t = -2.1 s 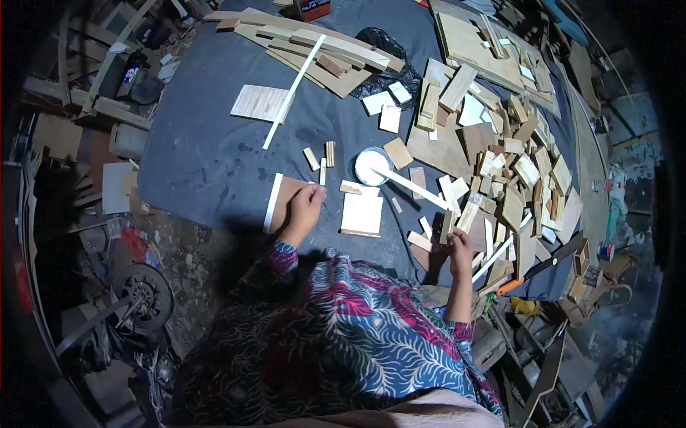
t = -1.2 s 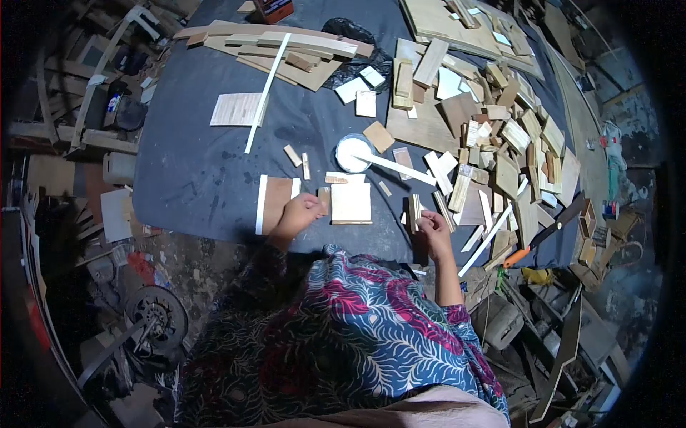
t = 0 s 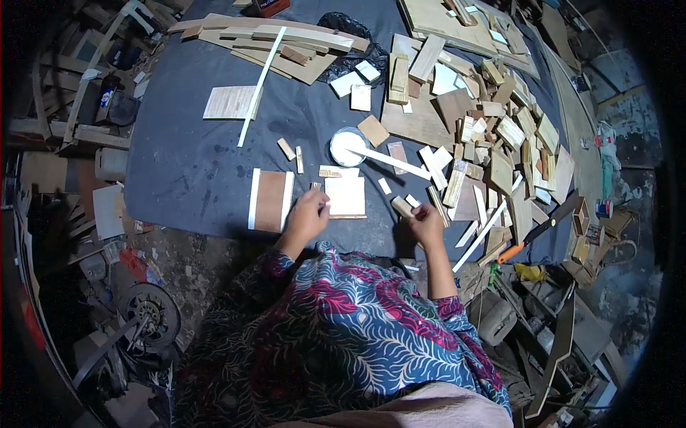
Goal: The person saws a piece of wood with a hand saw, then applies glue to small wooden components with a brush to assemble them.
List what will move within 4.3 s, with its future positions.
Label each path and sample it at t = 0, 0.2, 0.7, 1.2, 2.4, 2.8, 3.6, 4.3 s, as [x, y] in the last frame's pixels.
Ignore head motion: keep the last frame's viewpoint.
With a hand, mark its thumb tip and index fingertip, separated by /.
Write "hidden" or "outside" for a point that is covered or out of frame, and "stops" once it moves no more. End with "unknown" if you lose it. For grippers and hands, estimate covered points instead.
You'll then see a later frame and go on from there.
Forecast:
pale flat wooden strip: [339, 171] [339, 171] [339, 171] [339, 173] [343, 183] [344, 177] [344, 182] [344, 185]
light layered plywood strip: [404, 209] [433, 194] [430, 190] [418, 196] stops
left hand: [328, 207]/[325, 198] [336, 223]/[336, 211] [331, 208]/[331, 202] [319, 173]/[319, 167] [326, 184]/[327, 176] [326, 177]/[326, 173] [325, 181]/[325, 180] [327, 189]/[327, 183]
right hand: [411, 218]/[417, 215] [436, 204]/[442, 203] [434, 199]/[438, 197] [387, 190]/[388, 188] [365, 185]/[365, 181] [364, 180]/[363, 176] [362, 184]/[362, 180] [366, 190]/[365, 183]

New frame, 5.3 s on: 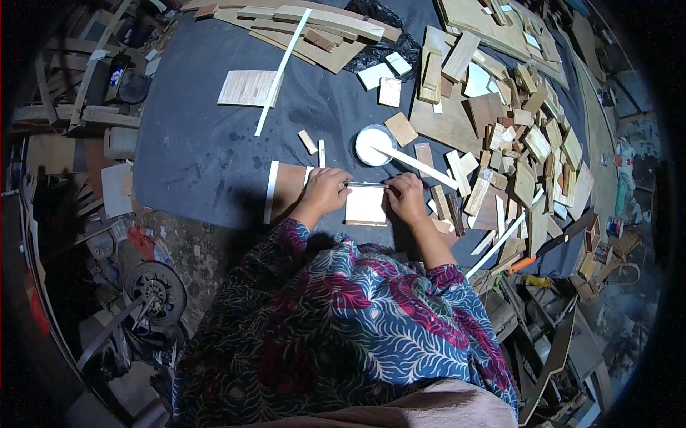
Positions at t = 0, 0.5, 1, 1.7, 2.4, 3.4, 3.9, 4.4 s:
reddish-brown faced wooden strip: [442, 226] [442, 226] [442, 226] [442, 226] [442, 226] [442, 226] [442, 226] [422, 212]
left hand: [347, 186]/[348, 181] [349, 184]/[350, 181] [352, 189]/[354, 170] [348, 183]/[351, 177] [347, 182]/[349, 171] [360, 222]/[361, 218] [364, 224]/[363, 215] [346, 212]/[344, 209]
right hand: [388, 190]/[389, 185] [389, 190]/[389, 186] [389, 191]/[389, 186] [390, 191]/[391, 187] [396, 194]/[394, 186] [439, 206]/[440, 199] [448, 213]/[453, 208] [421, 211]/[429, 211]

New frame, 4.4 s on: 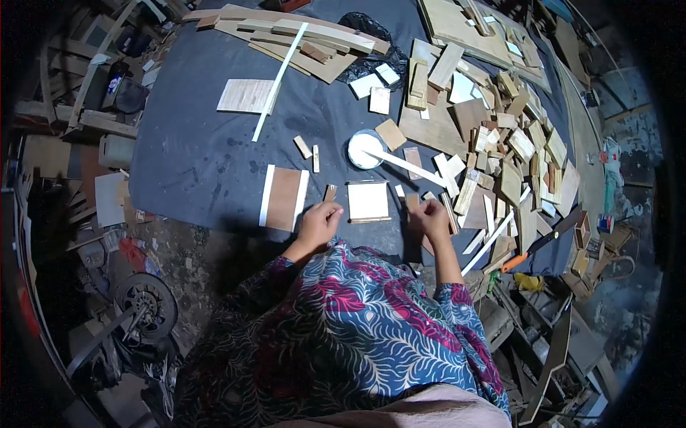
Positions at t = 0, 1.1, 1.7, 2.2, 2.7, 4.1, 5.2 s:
reddish-brown faced wooden strip: [414, 207] [386, 198] [388, 199] [394, 194] [396, 193] hidden hidden
left hand: [340, 211]/[338, 208] [346, 194]/[345, 186] [353, 185]/[357, 181] [356, 183]/[360, 178] [356, 184]/[360, 177] [359, 221]/[358, 214] [359, 220]/[356, 213]
right hand: [412, 211]/[419, 212] [387, 192]/[398, 195] [415, 210]/[418, 217] [394, 200]/[402, 203] [397, 197]/[404, 197] [379, 183]/[376, 176] [381, 183]/[378, 179]

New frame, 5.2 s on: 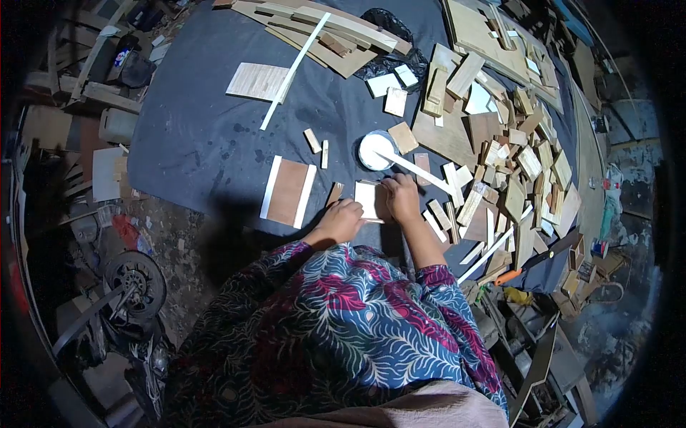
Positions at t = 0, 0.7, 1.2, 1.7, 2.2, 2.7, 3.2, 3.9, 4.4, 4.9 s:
reddish-brown faced wooden strip: hidden [406, 185] [389, 185] [378, 194] [399, 191] [402, 191] [392, 183] [380, 181] stops
left hand: [363, 222]/[361, 213] [362, 222]/[360, 213] [362, 223]/[360, 214] [362, 223]/[359, 216] [363, 222]/[360, 215] [363, 223]/[359, 215] [363, 222]/[359, 216] [362, 223]/[359, 215] [363, 222]/[359, 216] [355, 207]/[356, 199]
right hand: [389, 186]/[387, 182] [407, 190]/[405, 187] [399, 189]/[397, 187] [393, 201]/[389, 188] [395, 198]/[396, 192] [397, 197]/[397, 193] [395, 192]/[392, 189] [390, 194]/[390, 184] [391, 199]/[392, 193] [395, 190]/[393, 183]

